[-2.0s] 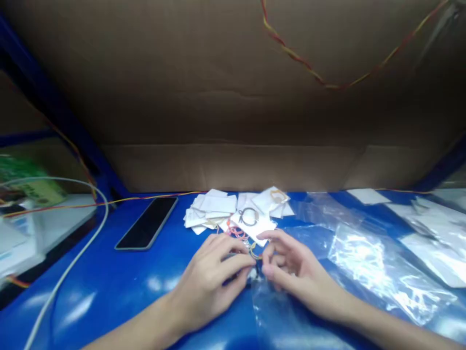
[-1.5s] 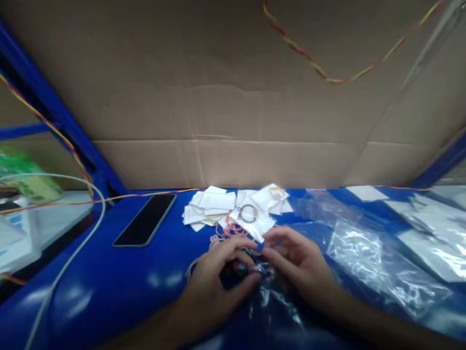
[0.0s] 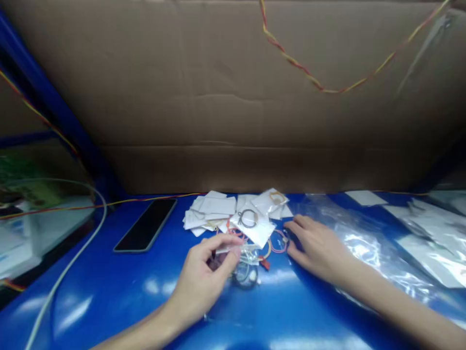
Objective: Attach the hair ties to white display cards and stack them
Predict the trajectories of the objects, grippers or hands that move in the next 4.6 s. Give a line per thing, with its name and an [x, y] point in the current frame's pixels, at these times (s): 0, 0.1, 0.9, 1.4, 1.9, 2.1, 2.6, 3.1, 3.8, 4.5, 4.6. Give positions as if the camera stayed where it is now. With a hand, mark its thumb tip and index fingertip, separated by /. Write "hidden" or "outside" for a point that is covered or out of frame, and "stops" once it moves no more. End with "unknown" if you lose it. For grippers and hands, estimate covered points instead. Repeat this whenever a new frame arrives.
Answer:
small clear plastic bag: [235, 286] [236, 285] [234, 283] [236, 277] [236, 278] [235, 283] [235, 283] [234, 284] [237, 289] [244, 298] [246, 298]
small clear plastic bag: hidden hidden hidden [299, 218] [300, 231] [294, 238] hidden hidden hidden [286, 234] [286, 234]
left hand: [241, 248]/[244, 247] [240, 247]/[243, 246] [240, 244]/[242, 243] [238, 240]/[238, 234] [236, 238]/[223, 235] [235, 237]/[218, 242] [232, 236]/[219, 243] [233, 237]/[219, 245] [236, 237]/[222, 240] [253, 262]/[258, 254] [255, 266]/[259, 254]
right hand: [291, 241]/[287, 235] [290, 240]/[289, 237] [293, 240]/[298, 244] [304, 203]/[309, 213] [297, 213]/[301, 212] [299, 218]/[292, 218] [273, 266]/[261, 262] [281, 253]/[273, 261] [281, 262]/[274, 261] [272, 276]/[271, 269] [271, 276]/[270, 273]

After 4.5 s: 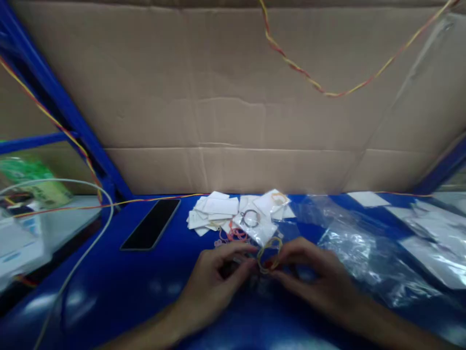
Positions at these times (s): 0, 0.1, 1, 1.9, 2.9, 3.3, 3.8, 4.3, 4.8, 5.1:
small clear plastic bag: [248, 296] [249, 296] [253, 303] [250, 312] [248, 311] [249, 313] [248, 311] [250, 311] [253, 310] [260, 303]
yellow hair tie with red charm: [269, 255] [271, 254] [266, 260] [266, 256] [269, 260] [267, 264] [263, 279] [262, 281] [262, 283] [268, 272]
left hand: [256, 261]/[261, 253] [258, 265]/[262, 253] [261, 276]/[263, 259] [259, 266]/[259, 250] [267, 282]/[264, 270] [268, 285]/[267, 270] [265, 277]/[263, 263] [266, 276]/[266, 264] [265, 271]/[265, 262] [263, 271]/[265, 262]
right hand: [275, 274]/[274, 267] [273, 274]/[272, 271] [273, 270]/[257, 266] [273, 267]/[256, 262] [270, 274]/[267, 262] [267, 279]/[260, 283] [268, 304]/[257, 297] [268, 314]/[256, 292] [268, 313]/[259, 295] [272, 288]/[268, 279]

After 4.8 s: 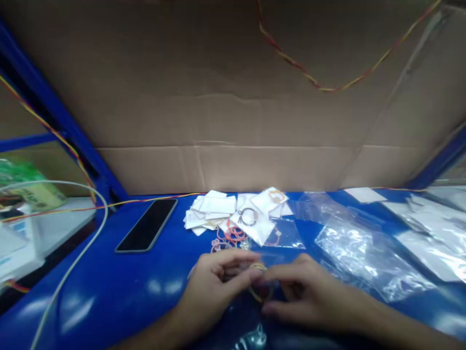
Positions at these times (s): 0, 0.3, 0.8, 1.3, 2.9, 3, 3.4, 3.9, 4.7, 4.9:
small clear plastic bag: [251, 309] [258, 302] [266, 296] [265, 291] [261, 290] [261, 288] [261, 274] [262, 246] [270, 201] [270, 201]
yellow hair tie with red charm: [260, 282] [265, 271] [269, 270] [269, 277] [266, 276] [265, 273] [265, 258] [259, 234] [270, 201] [270, 201]
left hand: [262, 270]/[263, 260] [261, 270]/[263, 261] [261, 266]/[262, 261] [257, 260]/[260, 258] [263, 275]/[261, 279] [262, 271]/[262, 281] [255, 256]/[254, 283] [247, 250]/[249, 241] [253, 277]/[258, 277] [254, 276]/[258, 277]
right hand: [266, 312]/[257, 294] [269, 286]/[266, 278] [267, 279]/[261, 255] [271, 257]/[271, 241] [266, 280]/[268, 281] [266, 280]/[267, 279] [274, 250]/[272, 269] unknown

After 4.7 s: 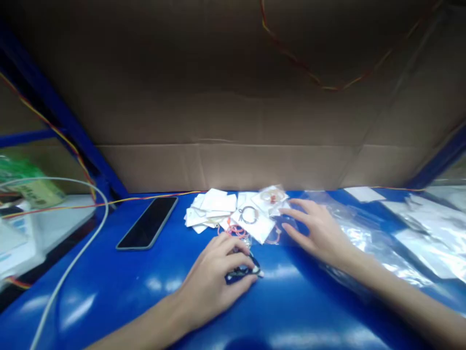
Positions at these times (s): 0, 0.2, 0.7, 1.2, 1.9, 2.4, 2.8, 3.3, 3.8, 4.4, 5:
small clear plastic bag: [285, 232] [285, 232] [287, 233] [296, 233] [256, 267] [234, 250] [230, 248] [244, 266] [245, 274] [246, 276] [254, 289]
black hair tie with white bead: [246, 269] [246, 269] [245, 269] [247, 271] [252, 271] [251, 270] [256, 268] hidden hidden [278, 260] [279, 266]
left hand: [254, 274]/[258, 274] [254, 273]/[258, 274] [254, 274]/[258, 275] [257, 279]/[258, 276] [267, 305]/[264, 264] [229, 229]/[231, 252] [232, 232]/[232, 248] [248, 246]/[247, 262] [249, 254]/[249, 267] [249, 255]/[247, 272] [254, 268]/[254, 283]
right hand: [286, 225]/[279, 211] [283, 231]/[286, 224] [282, 243]/[271, 223] [298, 215]/[291, 221] [267, 260]/[275, 293] [262, 302]/[245, 288] [267, 286]/[253, 281] [271, 245]/[287, 277] [276, 249]/[284, 272] [265, 267]/[273, 256] [262, 282]/[267, 268]

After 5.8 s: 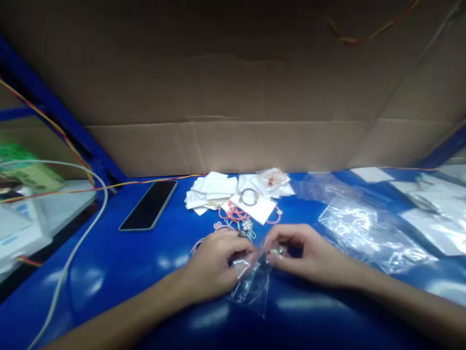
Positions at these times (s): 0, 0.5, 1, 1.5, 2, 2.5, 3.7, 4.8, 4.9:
small clear plastic bag: [252, 280] [252, 281] [252, 280] [256, 277] [256, 278] [256, 278] [249, 259] [246, 259] [239, 250]
black hair tie with white bead: [279, 253] [277, 254] [276, 254] [278, 253] [278, 253] [277, 255] [287, 228] [270, 243] [282, 231]
left hand: [255, 258]/[256, 266] [254, 258]/[256, 264] [254, 258]/[256, 264] [257, 259]/[255, 273] [258, 260]/[257, 271] [256, 263]/[255, 274] [256, 234]/[255, 251] [255, 236]/[260, 236] [247, 226]/[251, 232]
right hand: [266, 259]/[265, 258] [272, 263]/[263, 258] [274, 265]/[263, 258] [273, 264]/[264, 259] [279, 265]/[263, 259] [275, 265]/[262, 259] [277, 233]/[282, 221] [273, 240]/[266, 234] [275, 235]/[269, 232]

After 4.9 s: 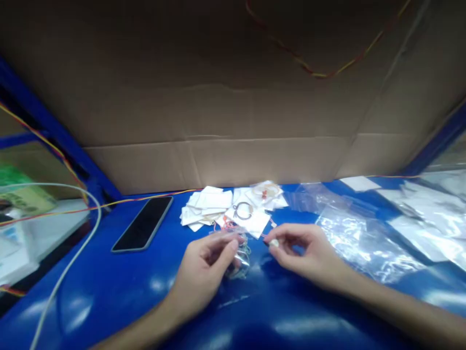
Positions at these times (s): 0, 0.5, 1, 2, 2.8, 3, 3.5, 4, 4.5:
small clear plastic bag: [233, 267] [229, 258] [243, 268] [260, 266] [255, 252] [255, 253] [266, 279] [271, 289] [257, 281]
black hair tie with white bead: [275, 245] [269, 255] [265, 260] [268, 255] [270, 256] [271, 258] [281, 282] [281, 282] hidden
white display card: hidden hidden hidden [212, 205] [231, 209] [243, 221] [252, 234] [251, 242] [247, 238]
left hand: [241, 242]/[245, 248] [226, 226]/[231, 242] [242, 243]/[235, 273] [207, 214]/[214, 209] [213, 222]/[221, 215] [219, 233]/[229, 232] [230, 251]/[240, 251] [221, 254]/[236, 251] [227, 244]/[245, 251]
right hand: [269, 250]/[263, 247] [268, 256]/[254, 248] [268, 280]/[248, 252] [271, 242]/[260, 239] [268, 244]/[258, 237] [270, 248]/[258, 240] [272, 243]/[260, 227] [265, 254]/[253, 239] [263, 253]/[254, 243]

